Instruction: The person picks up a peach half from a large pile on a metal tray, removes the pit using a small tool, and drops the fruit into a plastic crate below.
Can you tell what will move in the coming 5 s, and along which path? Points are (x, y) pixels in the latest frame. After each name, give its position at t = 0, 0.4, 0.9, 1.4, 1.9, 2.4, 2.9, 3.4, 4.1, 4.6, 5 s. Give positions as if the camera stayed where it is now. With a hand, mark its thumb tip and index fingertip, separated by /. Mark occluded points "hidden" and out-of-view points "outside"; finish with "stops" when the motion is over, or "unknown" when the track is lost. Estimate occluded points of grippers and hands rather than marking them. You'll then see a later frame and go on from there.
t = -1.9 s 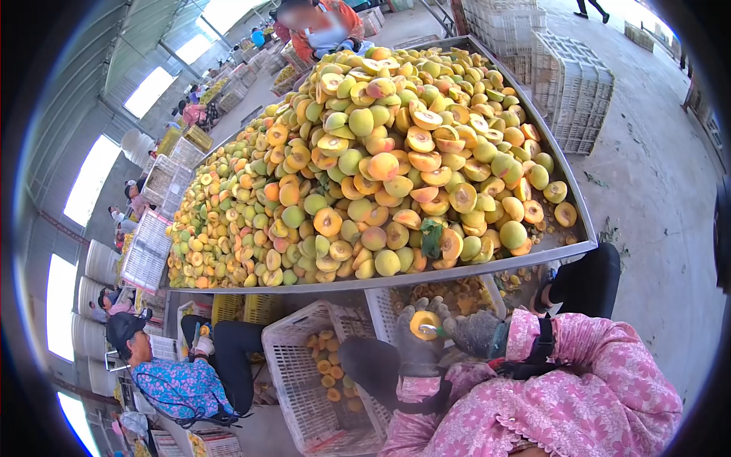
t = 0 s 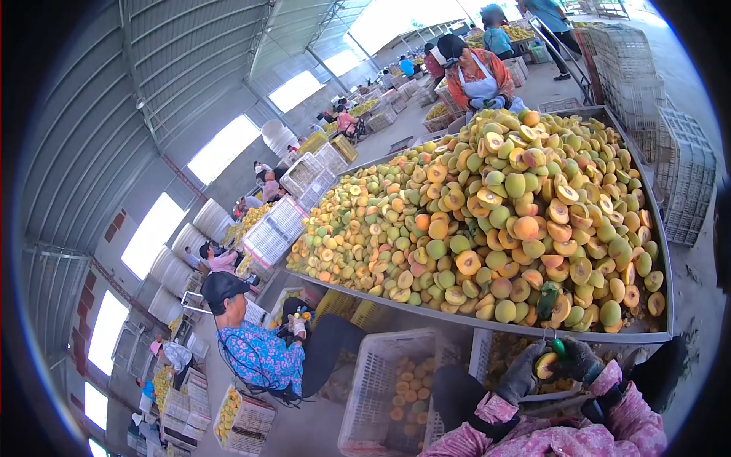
green-handled pitting tool: (557, 345) (568, 345) (550, 362) (542, 366) (537, 373) (530, 383) (536, 375) (541, 379) (535, 370) (526, 385) (533, 384)
orange-yellow peach half: (547, 366) (529, 353) (533, 355) (533, 357) (530, 361) (529, 367) (528, 363) (528, 369) (519, 364) (525, 367) (456, 357)
left hand: (553, 363)/(555, 344) (518, 333)/(536, 331) (524, 337)/(543, 331) (528, 343)/(542, 335) (526, 347)/(540, 345) (531, 355)/(539, 352) (524, 346)/(535, 346) (517, 356)/(533, 350) (510, 348)/(526, 342) (519, 352)/(534, 348) (445, 342)/(459, 336)
right hand: (550, 367)/(556, 343) (565, 362)/(567, 343) (542, 396)/(551, 350) (536, 398)/(554, 357) (531, 397)/(539, 368) (525, 401)/(526, 384) (537, 388)/(532, 389) (542, 390)/(531, 386) (537, 384)/(539, 363) (522, 400)/(528, 375) (539, 393)/(533, 382)

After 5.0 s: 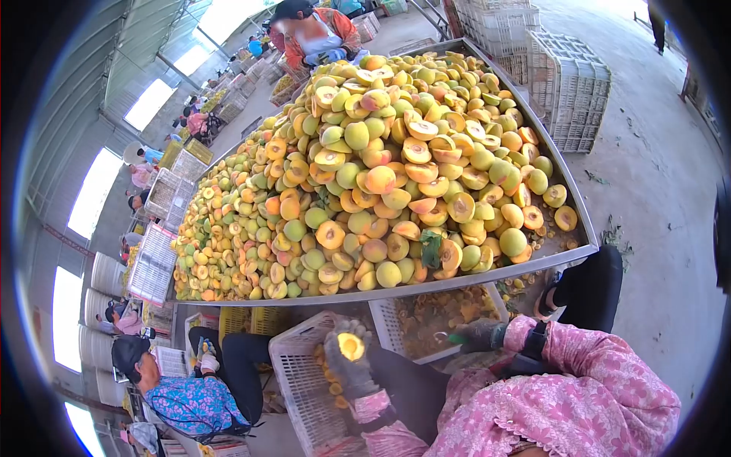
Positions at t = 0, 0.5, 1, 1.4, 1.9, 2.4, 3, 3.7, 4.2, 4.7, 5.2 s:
green-handled pitting tool: (453, 338) (481, 327) (457, 302) (458, 288) (460, 309) (445, 327) (443, 331) (439, 335) (437, 341) stops
yellow peach half: hidden hidden (361, 290) (437, 308) (423, 316) (420, 325) (425, 328) (424, 329) (420, 329) (423, 328) (433, 326)
left hand: (331, 335)/(344, 322) (335, 252)/(333, 263) (349, 292)/(349, 283) (420, 307)/(420, 293) (397, 310)/(418, 293) (394, 315)/(421, 297) (404, 314)/(425, 304) (410, 315)/(424, 311) (403, 315)/(424, 308) (406, 313)/(428, 311) (411, 315)/(429, 309)
right hand: (464, 345)/(453, 336) (489, 335)/(483, 323) (459, 319)/(452, 308) (453, 310)/(446, 293) (460, 327)/(452, 304) (456, 355)/(453, 322) (452, 369)/(437, 319) (444, 358)/(430, 317) (441, 356)/(435, 355) stops

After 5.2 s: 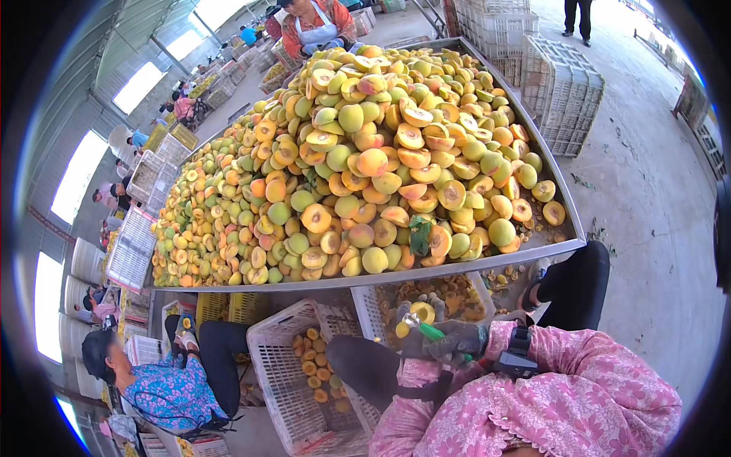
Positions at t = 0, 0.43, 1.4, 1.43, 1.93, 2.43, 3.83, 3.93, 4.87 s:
green-handled pitting tool: (429, 330) (442, 297) (431, 326) (433, 326) (441, 335) (452, 322) (428, 311) (429, 312) (433, 324)
yellow peach half: (421, 313) (404, 309) (413, 324) (413, 325) (427, 331) (303, 345) hidden hidden hidden
pale yellow peach half: hidden hidden hidden hidden hidden hidden (405, 307) (408, 308) (423, 314)
left hand: (399, 301)/(417, 295) (385, 300)/(407, 289) (398, 307)/(417, 299) (399, 308)/(418, 300) (416, 312)/(432, 307) (294, 334)/(297, 335) (373, 293)/(403, 276) (376, 295)/(406, 277) (404, 295)/(424, 292)
right hand: (432, 345)/(426, 346) (446, 308)/(437, 308) (444, 332)/(430, 308) (445, 333)/(430, 305) (454, 332)/(439, 315) (458, 330)/(450, 321) (437, 327)/(430, 293) (438, 335)/(432, 287) (442, 341)/(426, 322)

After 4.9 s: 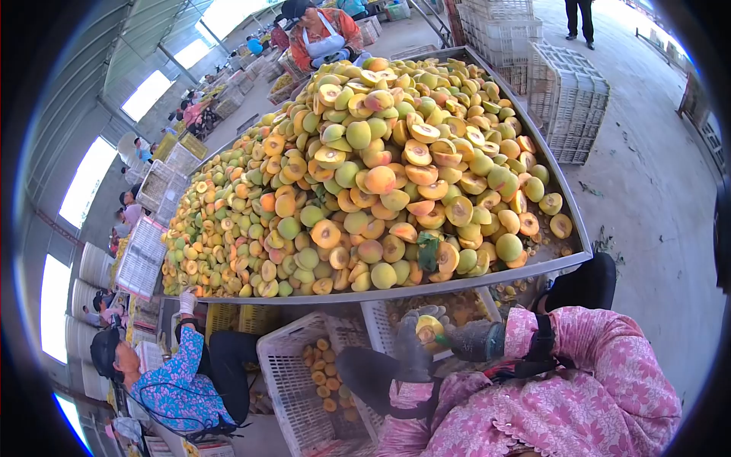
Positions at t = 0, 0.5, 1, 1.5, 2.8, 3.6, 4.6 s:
green-handled pitting tool: (440, 338) (441, 341) (445, 345) (451, 343) (437, 348) (475, 328) (446, 328)
green-skinned peach half: (384, 275) (384, 275) (384, 275) (384, 275) (384, 275) (387, 270) (421, 324)
left hand: (412, 312)/(431, 308) (411, 314)/(430, 307) (420, 312)/(439, 309) (415, 316)/(435, 305) (405, 324)/(424, 310) (398, 272)/(376, 258) (401, 315)/(420, 296)
right hand: (449, 355)/(434, 336) (443, 359)/(439, 356) (448, 358)/(443, 361) (452, 355)/(453, 360) (437, 364)/(433, 354) (478, 335)/(474, 324) (452, 344)/(442, 301)

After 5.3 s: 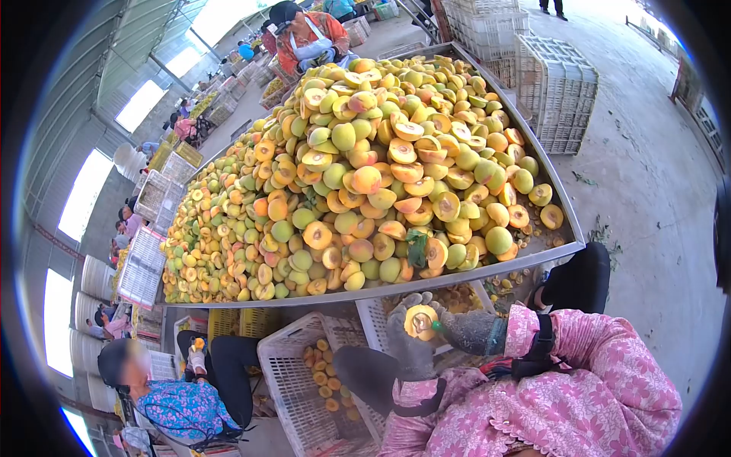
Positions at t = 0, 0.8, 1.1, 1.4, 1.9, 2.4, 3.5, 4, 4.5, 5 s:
green-handled pitting tool: (435, 326) (433, 326) (433, 321) (442, 331) (435, 335) (435, 335) (429, 332) (430, 337) stops
green-skinned peach half: (420, 322) (421, 322) (405, 319) (398, 327) (410, 337) (418, 338) (407, 331) (412, 337) stops
left hand: (406, 308)/(418, 295) (403, 308)/(419, 299) (384, 314)/(405, 297) (376, 320)/(400, 302) (391, 324)/(412, 309) (400, 322)/(421, 311) (390, 322)/(407, 306) (392, 327)/(410, 307) (393, 327)/(405, 312) (394, 321)/(414, 310)
right hand: (443, 342)/(432, 311) (437, 349)/(432, 318) (435, 339)/(433, 329) (446, 344)/(443, 339) (442, 344)/(432, 326) (446, 339)/(437, 316) (433, 354)/(428, 328) (434, 352)/(432, 336) (428, 350)/(422, 346) (428, 360)/(417, 343)

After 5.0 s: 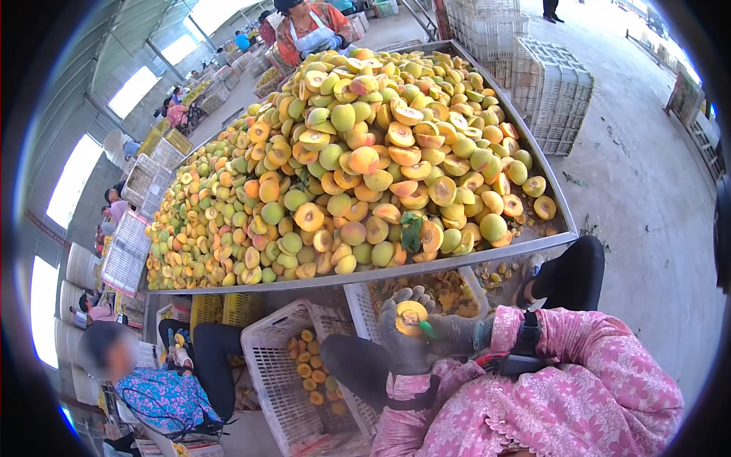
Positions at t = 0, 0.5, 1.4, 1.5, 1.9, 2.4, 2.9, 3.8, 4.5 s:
green-handled pitting tool: (425, 327) (421, 322) (416, 320) (417, 320) (416, 318) (416, 280) (413, 301) (412, 306) (407, 311)
green-skinned peach half: (410, 318) (404, 313) (400, 314) (401, 314) (398, 310) (399, 317) (390, 303) stops
left hand: (390, 302)/(410, 291) (379, 304)/(396, 286) (379, 302)/(392, 291) (378, 303)/(390, 292) (374, 301)/(387, 287) (375, 307)/(388, 292) (373, 292)/(391, 279) (380, 288)/(392, 276) (376, 294)/(385, 282)
right hand: (421, 347)/(410, 330) (418, 345)/(418, 328) (429, 333)/(428, 317) (426, 340)/(423, 321) (422, 336)/(408, 316) (406, 300)/(410, 284) (418, 315)/(415, 294) (418, 312)/(420, 303) (409, 323)/(410, 309)

